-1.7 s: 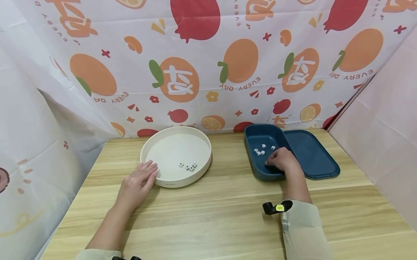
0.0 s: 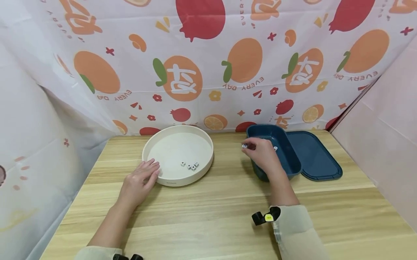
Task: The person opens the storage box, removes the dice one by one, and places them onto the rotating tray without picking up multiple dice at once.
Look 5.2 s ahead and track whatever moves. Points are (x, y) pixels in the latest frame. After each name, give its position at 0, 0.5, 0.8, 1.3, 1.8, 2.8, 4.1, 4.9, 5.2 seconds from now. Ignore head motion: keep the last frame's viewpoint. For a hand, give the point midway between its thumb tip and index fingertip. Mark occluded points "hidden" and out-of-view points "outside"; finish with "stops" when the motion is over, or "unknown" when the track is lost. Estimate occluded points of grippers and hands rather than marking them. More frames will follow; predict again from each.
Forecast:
small white die: (244, 146) (211, 154) (198, 154) (191, 157) (189, 160) hidden (189, 162) stops
right hand: (231, 147) (198, 154) (183, 156) (178, 160) (177, 162) (175, 157) (255, 143) (252, 155) (253, 155)

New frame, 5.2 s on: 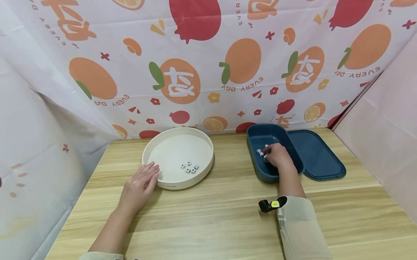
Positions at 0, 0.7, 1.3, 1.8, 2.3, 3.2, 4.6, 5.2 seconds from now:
small white die: (265, 156) (261, 145) (250, 144) (233, 152) (205, 156) (195, 162) (195, 164) (194, 166)
right hand: (254, 156) (248, 143) (238, 143) (219, 151) (192, 157) (182, 163) (183, 163) (194, 152)

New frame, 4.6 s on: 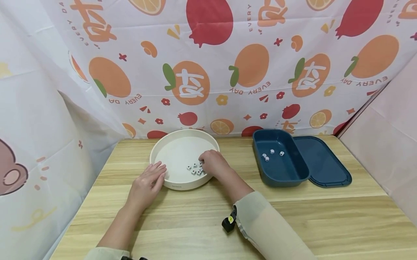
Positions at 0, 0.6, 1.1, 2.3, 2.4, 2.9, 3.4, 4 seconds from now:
small white die: (281, 153) (281, 153) hidden (272, 156) (271, 154) (257, 146) (218, 148) (201, 156)
right hand: (190, 162) (201, 151) (259, 141) (260, 159) (259, 157) (244, 148) (206, 149) (188, 157)

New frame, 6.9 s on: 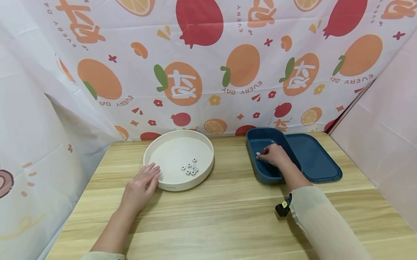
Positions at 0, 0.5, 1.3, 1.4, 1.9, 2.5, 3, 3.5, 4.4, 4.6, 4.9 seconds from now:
small white die: (259, 157) (260, 157) (259, 148) (259, 147) (255, 140) (229, 143) (194, 153) (185, 160) stops
right hand: (249, 157) (249, 160) (249, 150) (249, 148) (243, 139) (215, 145) (182, 155) (172, 162) (172, 159) (179, 152) (211, 139)

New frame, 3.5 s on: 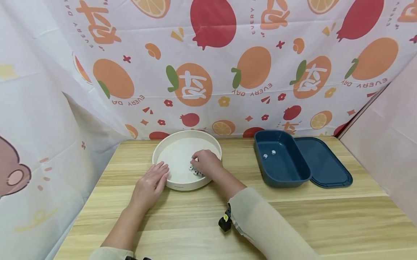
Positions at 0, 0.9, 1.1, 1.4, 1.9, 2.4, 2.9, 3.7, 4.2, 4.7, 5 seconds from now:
small white die: (265, 155) (265, 155) (265, 155) (265, 155) (265, 155) (265, 155) (268, 150) (232, 147) (207, 159) (205, 164) (205, 165)
right hand: (180, 162) (180, 158) (188, 152) (219, 140) (255, 148) (253, 156) (256, 151) (221, 146) (194, 161) (194, 165) (193, 166)

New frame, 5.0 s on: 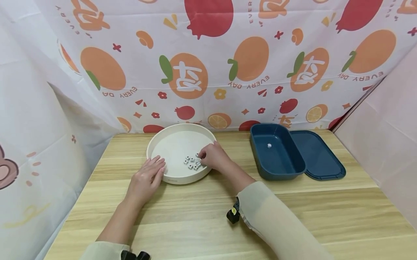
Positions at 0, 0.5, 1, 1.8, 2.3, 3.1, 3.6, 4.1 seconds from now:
small white die: (269, 145) (269, 145) (269, 145) (269, 145) (268, 148) (228, 142) (204, 153) (203, 154)
right hand: (188, 161) (189, 159) (218, 137) (258, 145) (256, 148) (216, 142) (194, 156) (192, 156)

